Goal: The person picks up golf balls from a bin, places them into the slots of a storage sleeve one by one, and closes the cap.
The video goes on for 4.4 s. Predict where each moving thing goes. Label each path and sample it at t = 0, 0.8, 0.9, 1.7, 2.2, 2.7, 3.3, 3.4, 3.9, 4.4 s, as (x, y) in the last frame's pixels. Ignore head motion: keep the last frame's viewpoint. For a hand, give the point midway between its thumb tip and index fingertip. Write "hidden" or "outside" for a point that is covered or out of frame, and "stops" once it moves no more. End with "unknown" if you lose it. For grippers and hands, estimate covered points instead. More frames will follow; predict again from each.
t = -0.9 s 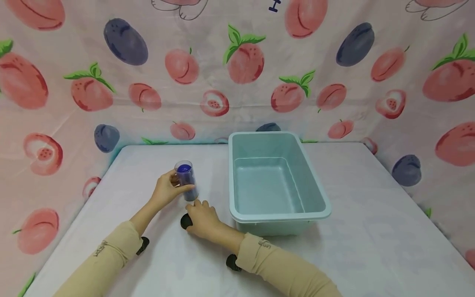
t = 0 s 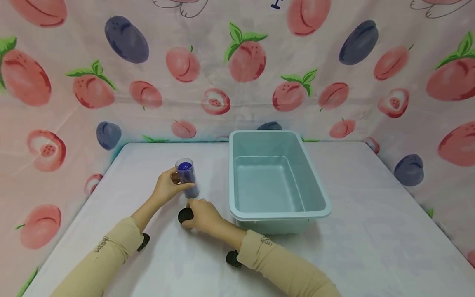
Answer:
round black cap: (186, 215) (181, 200) (181, 198) (181, 184) (182, 170) (188, 151) (188, 148) (186, 145) (179, 156) (181, 163)
right hand: (187, 217) (181, 201) (180, 197) (178, 183) (174, 170) (182, 151) (184, 151) (181, 150) (177, 161) (182, 169)

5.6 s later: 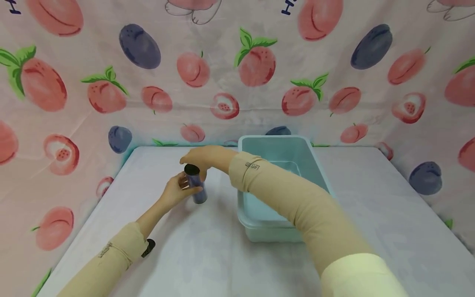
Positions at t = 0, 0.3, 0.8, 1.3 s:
left hand: (199, 178) (192, 171) (190, 178) (187, 178)
right hand: (194, 172) (204, 168) (210, 172) (211, 170)

